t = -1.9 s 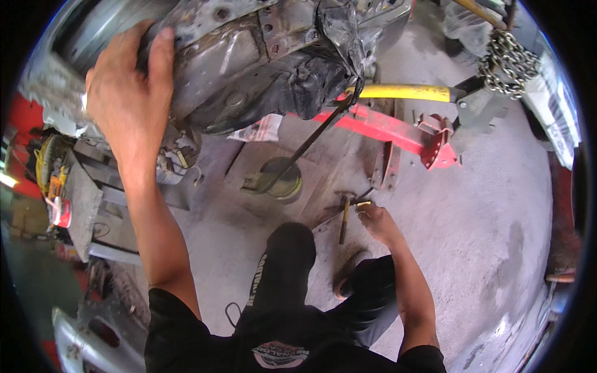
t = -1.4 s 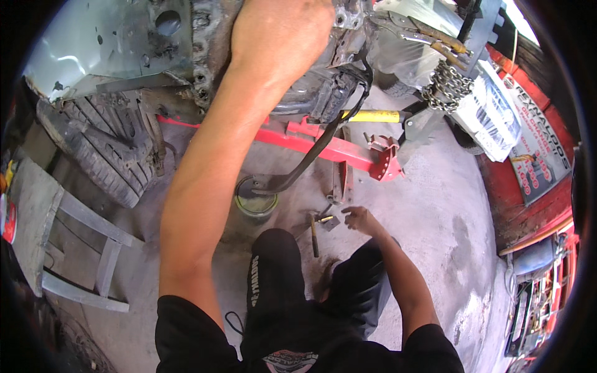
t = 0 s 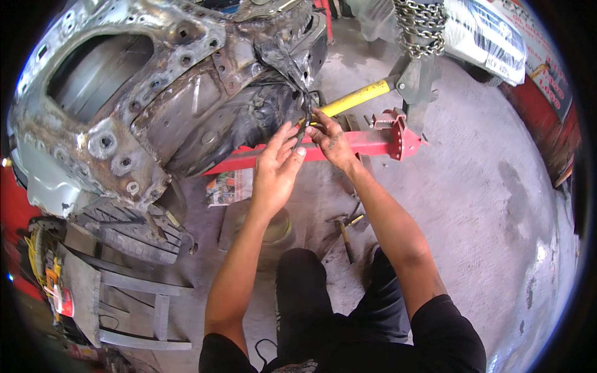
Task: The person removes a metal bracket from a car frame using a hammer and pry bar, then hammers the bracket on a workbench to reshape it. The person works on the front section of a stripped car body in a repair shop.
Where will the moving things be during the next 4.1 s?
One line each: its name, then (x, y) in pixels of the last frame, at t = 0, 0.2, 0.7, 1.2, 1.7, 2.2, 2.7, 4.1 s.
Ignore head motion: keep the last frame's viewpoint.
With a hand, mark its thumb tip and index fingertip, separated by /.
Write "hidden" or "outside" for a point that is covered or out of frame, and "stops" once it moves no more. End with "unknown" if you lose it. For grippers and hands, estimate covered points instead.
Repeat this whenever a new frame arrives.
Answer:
bent dark metal bracket with long strip: (305, 112) (311, 111) (315, 104) (310, 101) (314, 106) (310, 95) (309, 93) (307, 105)
left hand: (302, 150)/(288, 124) (300, 145)/(284, 119) (309, 133)/(286, 105) (321, 121)/(305, 97) (319, 140)/(292, 113) (313, 105)/(306, 91) (316, 100)/(306, 88) (277, 134)/(272, 117)

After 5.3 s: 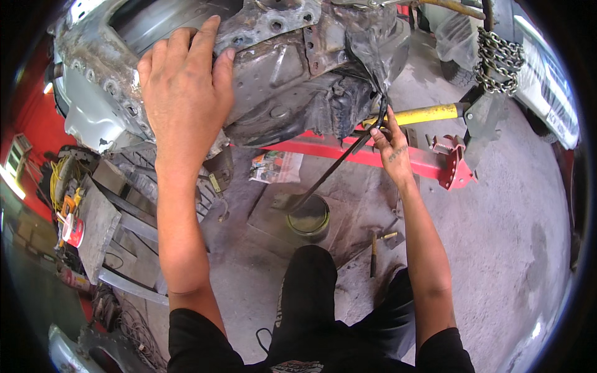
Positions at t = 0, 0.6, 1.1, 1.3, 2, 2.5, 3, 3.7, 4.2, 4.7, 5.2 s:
bent dark metal bracket with long strip: (381, 110) (388, 100) (384, 111) (380, 111) stops
left hand: (227, 50)/(217, 18) (242, 55)/(221, 20) (231, 59)/(219, 21) (227, 56)/(215, 20) (228, 52)/(214, 18) (227, 52)/(214, 19) (229, 52)/(216, 18) (228, 52)/(214, 16) (228, 53)/(212, 18) (226, 57)/(215, 19) (224, 57)/(214, 19)

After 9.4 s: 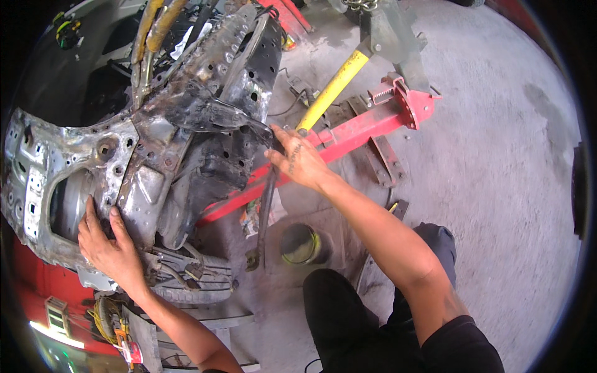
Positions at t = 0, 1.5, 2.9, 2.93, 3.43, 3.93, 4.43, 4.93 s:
bent dark metal bracket with long strip: (266, 137) (264, 124) (238, 134) (238, 134) (231, 130) (231, 126) (221, 143) (221, 143)
right hand: (269, 154)/(278, 126) (270, 146)/(283, 114) (236, 138)/(246, 86) (236, 137)/(245, 87) (234, 134)/(246, 94) (235, 133)/(245, 90) (219, 77)/(223, 47) (224, 118)/(241, 72)

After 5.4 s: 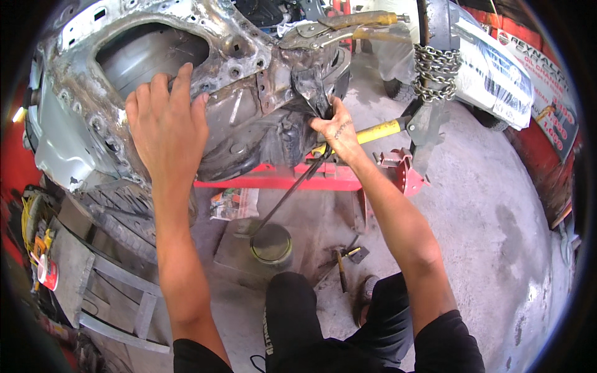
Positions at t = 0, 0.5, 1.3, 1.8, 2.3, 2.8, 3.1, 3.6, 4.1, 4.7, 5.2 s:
bent dark metal bracket with long strip: (325, 119) (324, 127) (328, 123) (320, 142) (281, 160) (287, 160) (278, 165) stops
yellow-handled locking pliers: (345, 28) (345, 28) (345, 28) (345, 28) (345, 28) (345, 28) (345, 28) (345, 28) (350, 28) (341, 49) (347, 56)
left hand: (198, 96)/(187, 64) (197, 98)/(188, 65) (200, 96)/(190, 64) (199, 97)/(190, 65) (197, 98)/(187, 66) (197, 100)/(187, 68) (194, 96)/(177, 69) (179, 113)/(164, 89) (289, 142)/(272, 125) (375, 58)/(376, 64) (360, 76)/(358, 88)
right hand: (311, 122)/(324, 100) (311, 126)/(324, 105) (330, 97)/(326, 109) (321, 119)/(318, 131) (280, 146)/(289, 142) (299, 148)/(300, 145) (353, 118)/(350, 112) (360, 97)/(349, 99) (374, 41)/(367, 40) (356, 62)/(355, 78) (347, 72)/(345, 85)

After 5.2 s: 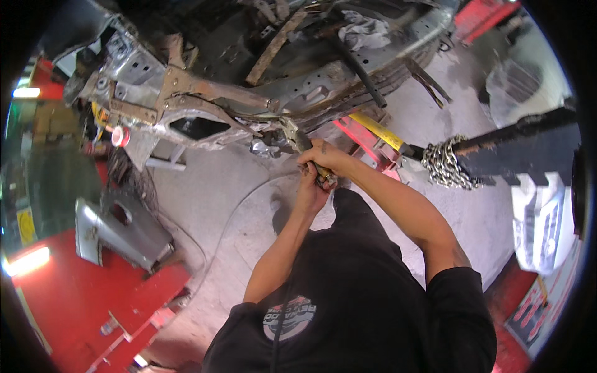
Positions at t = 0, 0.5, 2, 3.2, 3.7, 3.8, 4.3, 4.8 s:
yellow-handled locking pliers: (308, 154) (309, 152) (306, 57) stops
left hand: (306, 165)/(316, 158) (317, 164)/(322, 173) (361, 130)/(360, 128) (428, 97)/(433, 101) (379, 116)/(380, 114) (347, 110)/(351, 112) (334, 109)/(331, 106) (316, 119)/(309, 125)
right hand: (300, 161)/(300, 161) (302, 160)/(303, 165) (379, 62)/(380, 53) (429, 97)/(429, 95) (418, 96)/(417, 93) (418, 96)/(417, 93) stops

